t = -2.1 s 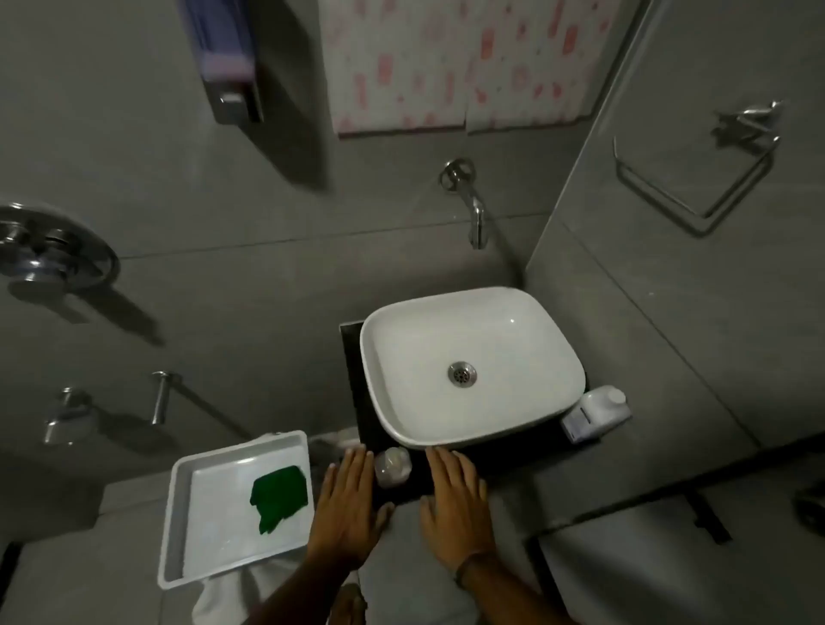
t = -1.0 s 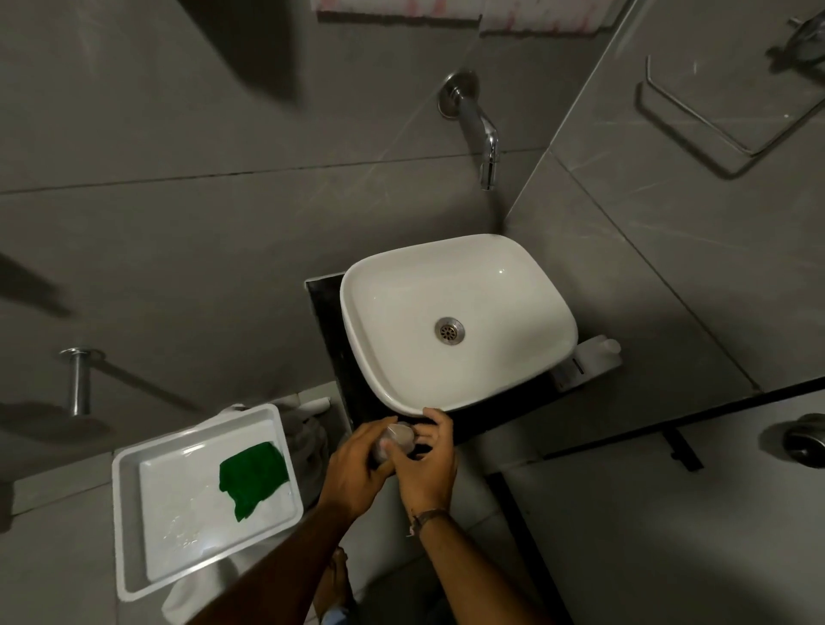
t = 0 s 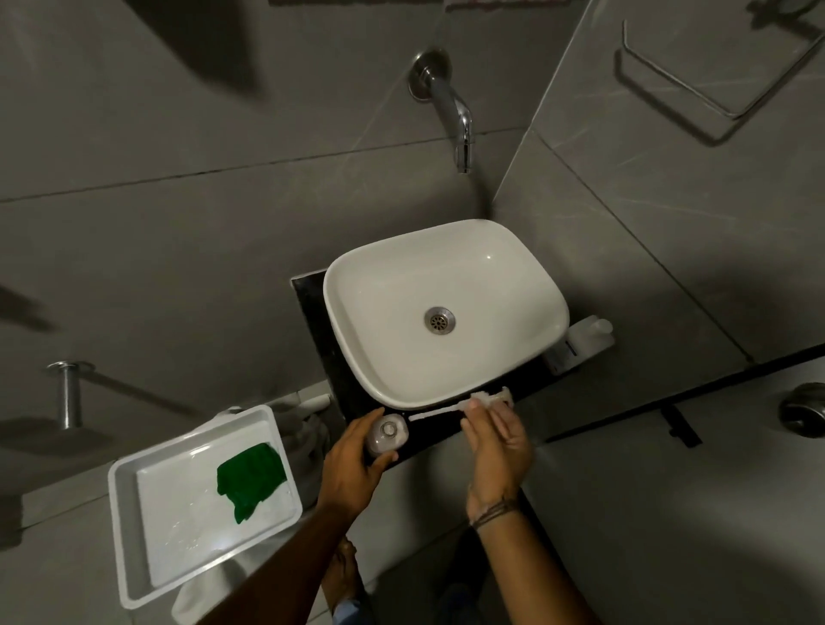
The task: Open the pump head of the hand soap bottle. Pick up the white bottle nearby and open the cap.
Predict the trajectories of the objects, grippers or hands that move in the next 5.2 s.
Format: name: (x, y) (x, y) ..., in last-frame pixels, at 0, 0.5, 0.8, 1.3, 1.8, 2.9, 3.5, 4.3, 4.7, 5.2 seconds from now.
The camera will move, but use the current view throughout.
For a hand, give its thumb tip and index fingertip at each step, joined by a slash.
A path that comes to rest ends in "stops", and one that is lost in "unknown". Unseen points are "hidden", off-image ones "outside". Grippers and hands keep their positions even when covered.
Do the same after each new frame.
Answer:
pump head with tube: (480, 403) (473, 406) (475, 402) (487, 402) (528, 412) stops
white plastic bottle: (579, 344) (579, 344) (579, 344) (579, 344) (579, 344) (643, 327) (610, 322) (606, 313) (608, 305) (583, 326)
small white bottle cap: (603, 327) (603, 327) (603, 327) (603, 327) (603, 327) hidden hidden (686, 275) (696, 272) (682, 317)
left hand: (395, 453)/(381, 412) (389, 458)/(378, 414) (392, 460)/(378, 410) (428, 510)/(393, 448) (585, 385)/(571, 346) (693, 351)/(672, 292) (657, 345)/(622, 297) (661, 331)/(607, 288) (661, 327)/(614, 273) (619, 353)/(596, 298)
right hand: (468, 408)/(487, 395) (453, 400)/(452, 408) (453, 406)/(458, 407) (463, 420)/(471, 424) (588, 379)/(606, 374) (664, 287)/(673, 291) (643, 308)/(633, 261) (651, 300)/(633, 256) (657, 299)/(636, 242) (652, 332)/(661, 307)

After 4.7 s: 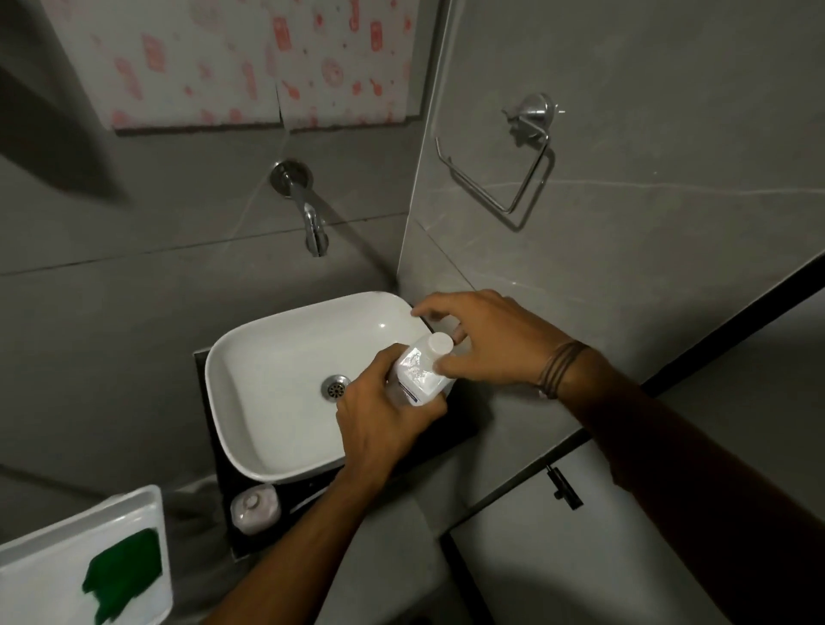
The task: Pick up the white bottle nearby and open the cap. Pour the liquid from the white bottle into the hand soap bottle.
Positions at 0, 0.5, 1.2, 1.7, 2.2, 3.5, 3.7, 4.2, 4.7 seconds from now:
clear hand soap bottle: (255, 509) (255, 509) (255, 509) (255, 509) (255, 509) outside outside outside outside
white plastic bottle: (423, 371) (414, 391) (395, 420) (394, 418) (344, 439) (104, 266) (102, 262) (98, 243) (105, 241)
small white bottle cap: (441, 343) (479, 382) (413, 445) hidden hidden (407, 449) stops
left hand: (450, 391)/(410, 343) (436, 417)/(406, 366) (413, 441)/(391, 396) (419, 443)/(382, 396) (243, 524)/(215, 482) outside outside outside outside
right hand: (428, 366)/(416, 316) (470, 395)/(476, 371) (416, 447)/(430, 429) (371, 460)/(391, 405) (303, 459)/(345, 413) (78, 309)/outside (77, 303)/outside (77, 298)/outside (78, 299)/outside

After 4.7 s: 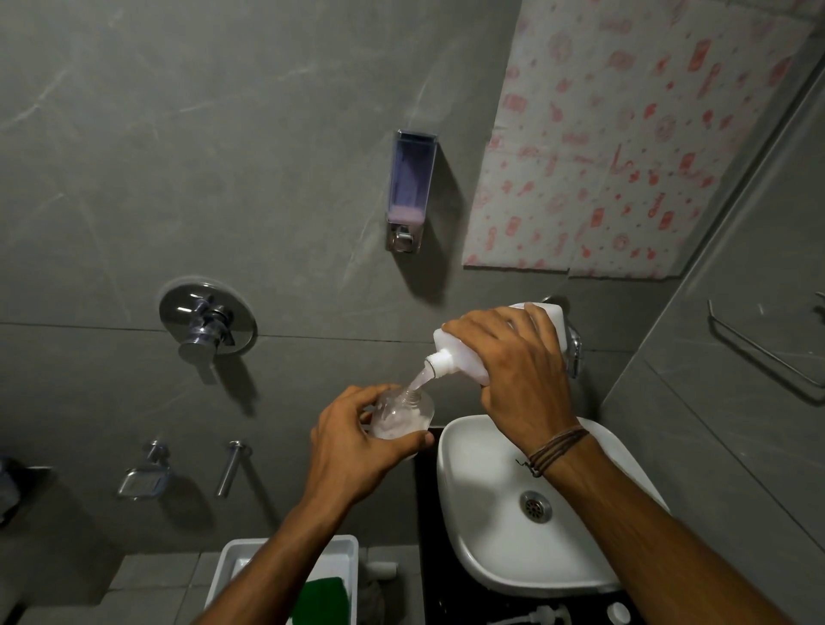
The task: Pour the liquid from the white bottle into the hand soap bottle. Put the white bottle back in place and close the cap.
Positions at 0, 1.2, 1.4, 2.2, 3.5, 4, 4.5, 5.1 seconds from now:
clear hand soap bottle: (401, 412) (402, 420) (402, 420) (400, 422) (579, 593) (578, 604) (521, 609) (459, 592)
pump head with tube: (543, 615) (543, 615) (543, 615) (543, 615) (543, 615) (543, 615) (543, 615) outside
white plastic bottle: (495, 344) (504, 337) (505, 336) (504, 334) outside (711, 589) (698, 594) (698, 594)
left hand: (433, 441)/(404, 391) (434, 447)/(405, 398) (435, 449)/(406, 398) (431, 450)/(402, 405) outside/(599, 582) outside/(606, 602) outside/(538, 596) outside/(468, 572)
right hand: (480, 380)/(459, 329) (495, 371)/(463, 329) (498, 366)/(463, 329) (486, 362)/(461, 330) (685, 616)/outside (688, 591)/(738, 596) outside outside

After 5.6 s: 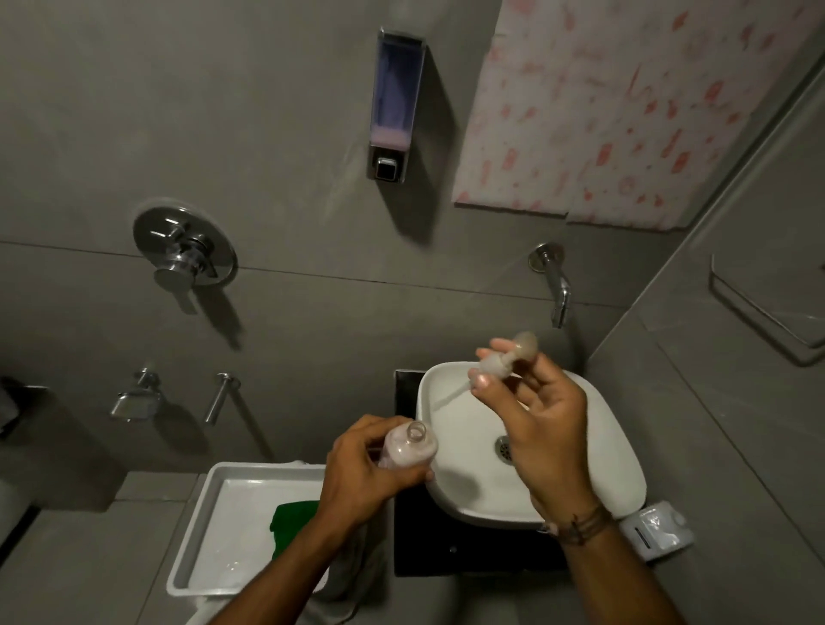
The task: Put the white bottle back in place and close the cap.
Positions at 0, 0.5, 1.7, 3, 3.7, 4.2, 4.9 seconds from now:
clear hand soap bottle: (409, 446) (385, 430) (388, 451) (410, 457) (404, 443) (414, 517) (425, 527)
pump head with tube: (499, 362) (400, 395) (402, 429) (422, 434) (425, 423) (427, 507) (436, 518)
left hand: (435, 475)/(413, 423) (417, 450)/(397, 405) (413, 476)/(395, 427) (429, 484)/(420, 429) (431, 466)/(420, 421) (435, 550)/(428, 494) (441, 559)/(428, 506)
right hand: (477, 379)/(491, 347) (385, 417)/(388, 392) (384, 456)/(430, 387) (423, 435)/(419, 404) (398, 423)/(434, 393) (422, 554)/(430, 506) (432, 555)/(440, 523)

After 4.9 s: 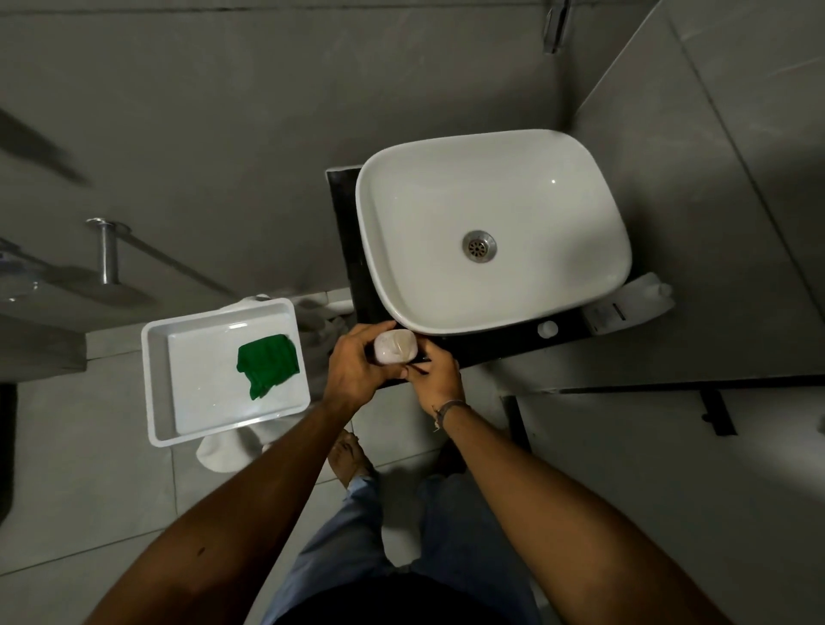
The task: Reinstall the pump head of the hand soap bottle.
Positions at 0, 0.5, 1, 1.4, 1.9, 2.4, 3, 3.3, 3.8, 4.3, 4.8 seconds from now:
white plastic bottle: (628, 304) (628, 304) (632, 302) (658, 322) (696, 331) (673, 328) (680, 325) (669, 323) (656, 315) (580, 309) (192, 412)
small white bottle cap: (548, 330) (548, 330) (583, 324) (622, 317) (725, 289) (743, 276) (767, 283) (753, 285) (744, 274) (626, 279) (162, 414)
left hand: (412, 377)/(392, 329) (476, 416)/(470, 397) (562, 342)/(572, 321) (636, 319)/(628, 291) (730, 309)/(743, 269) (743, 293)/(758, 259) (772, 288)/(776, 260) (759, 286)/(758, 253) (731, 280)/(729, 247) (598, 343)/(603, 244) (204, 443)/(138, 385)
right hand: (404, 372)/(409, 340) (523, 382)/(541, 360) (603, 321)/(646, 304) (631, 332)/(674, 315) (670, 354)/(717, 308) (651, 347)/(707, 291) (661, 347)/(720, 288) (670, 349)/(695, 283) (647, 341)/(696, 275) (576, 349)/(602, 274) (197, 459)/(200, 367)

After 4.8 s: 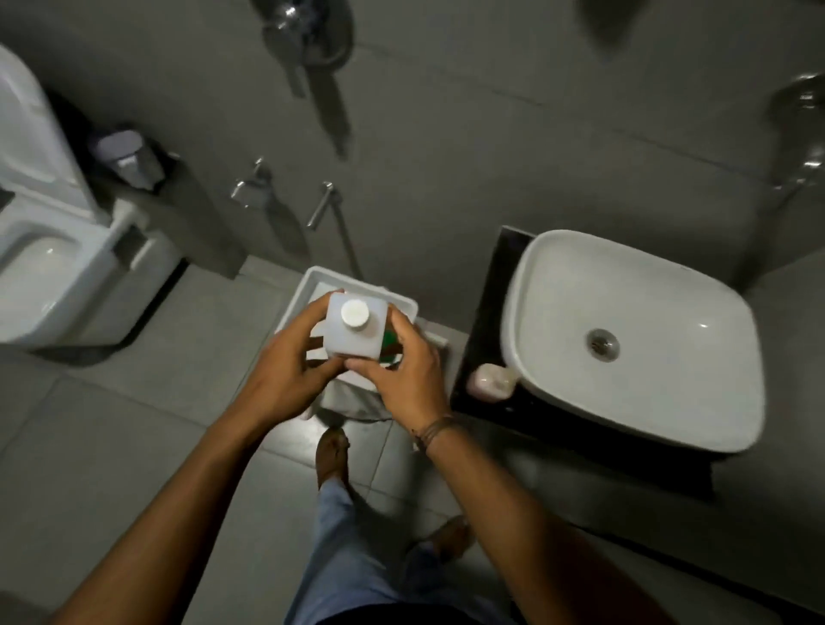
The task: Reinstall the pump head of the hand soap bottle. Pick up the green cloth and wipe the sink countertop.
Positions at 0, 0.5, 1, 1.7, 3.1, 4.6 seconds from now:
white plastic bottle: (355, 329) (311, 320) stops
small white bottle cap: (355, 313) (303, 308) stops
green cloth: (389, 339) (389, 339) (389, 339) (366, 340) (640, 504) (655, 477)
left hand: (360, 350)/(349, 288) (304, 325)/(300, 299) (302, 323)/(296, 297) (329, 393)/(327, 347) (590, 517)/(581, 454) (613, 391)/(602, 339)
right hand: (345, 359)/(378, 302) (296, 330)/(319, 308) (300, 328)/(318, 310) (360, 359)/(365, 320) (648, 549)/(638, 486) (661, 507)/(657, 457)

